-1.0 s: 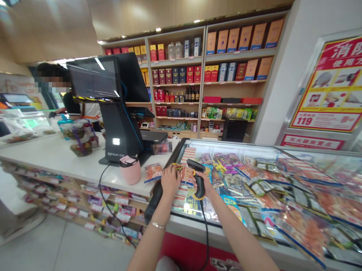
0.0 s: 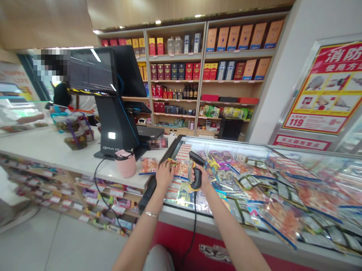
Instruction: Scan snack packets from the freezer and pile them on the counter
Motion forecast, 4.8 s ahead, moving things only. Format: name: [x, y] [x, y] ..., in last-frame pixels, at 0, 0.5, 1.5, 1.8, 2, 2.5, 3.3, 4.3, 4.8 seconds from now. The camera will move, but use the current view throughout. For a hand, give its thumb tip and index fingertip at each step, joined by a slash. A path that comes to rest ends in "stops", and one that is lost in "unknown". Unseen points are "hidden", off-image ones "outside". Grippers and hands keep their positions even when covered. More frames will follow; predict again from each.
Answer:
black and yellow barcode scanner: [197, 170] [253, 176] [275, 189] [271, 189] [270, 187] [262, 186] [261, 185] [188, 169] [188, 172]
silver packet with olive-gold edges: hidden hidden [249, 180] [235, 175] [226, 167] [219, 155] [220, 154] [160, 163] [159, 163]
left hand: [173, 166]/[172, 162] [212, 159]/[210, 152] [245, 188]/[239, 169] [234, 181]/[232, 169] [228, 172]/[226, 167] [221, 158]/[215, 154] [222, 158]/[217, 154] [162, 165]/[155, 158] [161, 166]/[157, 160]
right hand: [196, 165]/[194, 170] [250, 170]/[246, 170] [270, 180]/[266, 181] [266, 180]/[263, 180] [264, 178]/[262, 180] [254, 177]/[254, 186] [252, 176]/[253, 183] [187, 163]/[187, 168] [187, 166]/[186, 171]

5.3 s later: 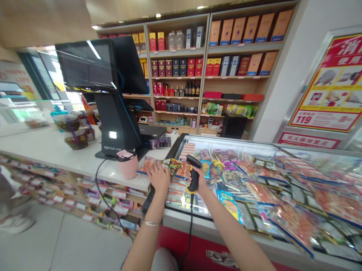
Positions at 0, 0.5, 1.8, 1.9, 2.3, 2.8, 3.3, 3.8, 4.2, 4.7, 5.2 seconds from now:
black and yellow barcode scanner: [194, 173] [200, 170] [326, 206] [329, 207] [328, 207] [327, 207] [328, 207] [323, 197] [304, 188] [266, 187] [267, 188]
clear blue-edged packet of orange snacks: [261, 192] [261, 192] [261, 192] [261, 192] [261, 193] [259, 192] [259, 195] [237, 182] [229, 165] [213, 162] [216, 163]
left hand: [164, 167]/[160, 160] [164, 167]/[156, 159] [271, 207]/[263, 182] [272, 210]/[263, 182] [268, 213]/[258, 179] [264, 209]/[256, 178] [252, 186]/[244, 178] [239, 173]/[233, 170] [224, 158]/[220, 155] [207, 153]/[204, 153] [210, 153]/[206, 152]
right hand: [193, 167]/[192, 172] [199, 164]/[197, 169] [328, 200]/[317, 197] [329, 201]/[318, 198] [328, 203]/[318, 198] [328, 203]/[318, 198] [329, 203]/[318, 198] [320, 190]/[313, 188] [299, 179]/[293, 180] [255, 184]/[260, 193] [257, 184]/[262, 193]

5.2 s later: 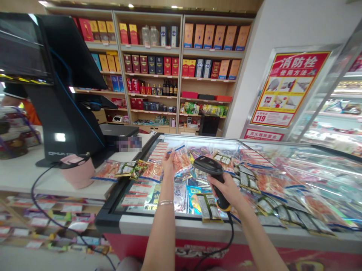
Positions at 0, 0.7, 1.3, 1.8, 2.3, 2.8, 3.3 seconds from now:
black and yellow barcode scanner: [215, 179] [216, 182] [168, 171] [169, 172] [171, 173] [194, 174] [246, 191]
clear blue-edged packet of orange snacks: [181, 160] [180, 159] [131, 176] [130, 185] [131, 184] [136, 188] [123, 187]
left hand: [174, 152]/[172, 151] [170, 150]/[168, 149] [121, 165]/[110, 161] [115, 175]/[111, 169] [109, 176]/[108, 172] [127, 171]/[123, 165] [187, 174]/[184, 165]
right hand: [206, 177]/[211, 184] [208, 174]/[208, 178] [167, 165]/[165, 169] [168, 166]/[166, 170] [169, 166]/[168, 170] [193, 168]/[190, 169] [245, 184]/[241, 185]

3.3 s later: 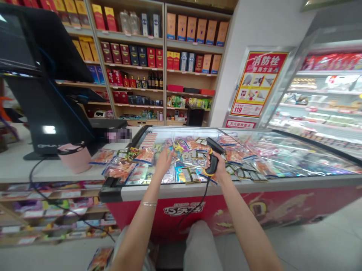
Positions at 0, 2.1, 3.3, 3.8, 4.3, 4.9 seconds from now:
black and yellow barcode scanner: [213, 157] [220, 166] [214, 166] [181, 155] [167, 157] [167, 156]
silver packet with olive-gold edges: [190, 175] [185, 156] [181, 151] [135, 138] [128, 152] [130, 152]
left hand: [173, 152]/[171, 146] [186, 160]/[187, 151] [183, 155]/[182, 147] [139, 144]/[129, 134] [139, 147]/[136, 147] [141, 148]/[138, 147]
right hand: [212, 152]/[211, 154] [214, 163]/[216, 167] [208, 162]/[208, 164] [179, 150]/[179, 153] [165, 151]/[164, 153] [165, 151]/[164, 154]

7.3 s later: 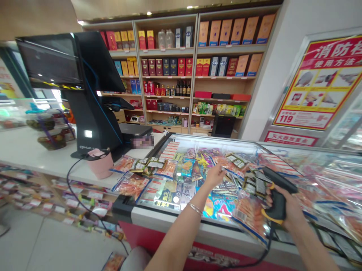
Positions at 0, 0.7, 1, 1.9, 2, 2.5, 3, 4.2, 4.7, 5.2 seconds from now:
black and yellow barcode scanner: [278, 196] [267, 189] [266, 190] [249, 183] [232, 180] [191, 185] [191, 194] [250, 197] [260, 199] [261, 200]
silver packet with olive-gold edges: [236, 162] [213, 155] [212, 154] [178, 151] [161, 152] [135, 166] [136, 171] stops
silver packet with olive-gold edges: [215, 183] [215, 183] [215, 183] [215, 183] [215, 183] [215, 183] [215, 183] [215, 183] [215, 183] [222, 181]
left hand: [226, 172]/[226, 164] [214, 160]/[207, 149] [214, 159]/[206, 148] [175, 157]/[175, 150] [158, 157]/[160, 152] [132, 169]/[125, 163] [143, 186]/[139, 175] [203, 173]/[202, 164] [223, 184]/[221, 172] [222, 178]/[217, 169]
right hand: [272, 187]/[270, 186] [258, 178]/[256, 182] [256, 178]/[256, 184] [244, 174]/[243, 179] [229, 171]/[228, 175] [190, 179]/[189, 181] [189, 185]/[189, 187] [246, 189]/[245, 187] [257, 191]/[253, 193] [257, 192]/[254, 194]

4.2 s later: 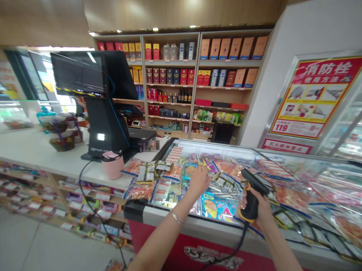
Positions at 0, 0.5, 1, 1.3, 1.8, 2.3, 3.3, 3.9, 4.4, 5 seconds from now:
black and yellow barcode scanner: [252, 196] [261, 198] [262, 199] [261, 199] [261, 198] [260, 198] [210, 168] [210, 170] [209, 168] [187, 176]
silver packet with olive-gold edges: [224, 183] [224, 183] [229, 181] [229, 181] [229, 180] [223, 177] [188, 149] [189, 149] [183, 150] [146, 166]
left hand: [208, 175]/[207, 167] [227, 186]/[224, 175] [225, 181]/[220, 173] [225, 182]/[225, 175] [225, 182]/[223, 173] [216, 176]/[217, 169] [181, 152]/[179, 154] [180, 152]/[178, 154] [175, 153]/[174, 154] [150, 171]/[148, 165]
right hand: [249, 188]/[247, 188] [258, 191]/[255, 193] [258, 191]/[256, 193] [257, 192]/[255, 194] [257, 191]/[255, 194] [256, 189]/[254, 191] [206, 161]/[206, 165] [207, 164]/[206, 167] [207, 161]/[206, 164] [186, 170]/[185, 173]

